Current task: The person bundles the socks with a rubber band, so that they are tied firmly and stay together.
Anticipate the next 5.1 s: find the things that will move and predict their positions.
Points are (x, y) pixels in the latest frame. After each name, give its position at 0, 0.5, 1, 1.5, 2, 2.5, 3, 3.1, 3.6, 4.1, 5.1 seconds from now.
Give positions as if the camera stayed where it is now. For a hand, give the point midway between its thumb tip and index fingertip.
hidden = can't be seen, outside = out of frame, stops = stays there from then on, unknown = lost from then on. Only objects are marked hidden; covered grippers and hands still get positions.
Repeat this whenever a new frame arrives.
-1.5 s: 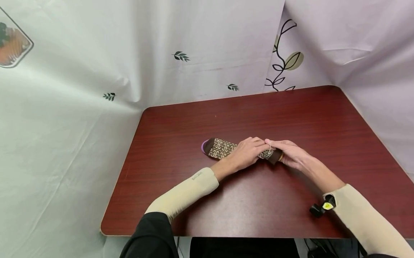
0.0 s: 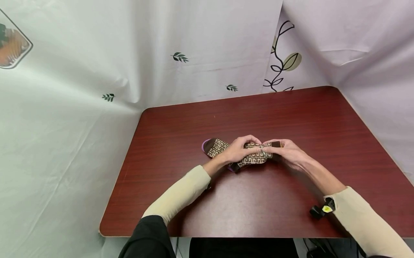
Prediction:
right hand: (261, 148) (268, 143) (267, 144) (264, 146) (263, 145) (262, 150) (266, 153) stops

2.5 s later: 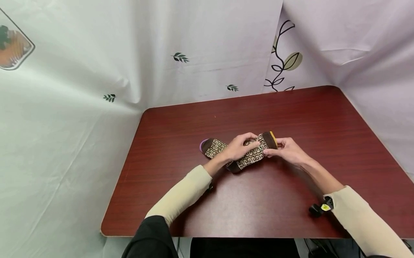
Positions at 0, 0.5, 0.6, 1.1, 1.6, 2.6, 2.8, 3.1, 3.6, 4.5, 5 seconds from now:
left hand: (259, 143) (262, 151) (262, 152) (265, 153) (264, 149) (263, 153) (264, 156) (262, 150) (262, 155) (259, 153) (257, 152)

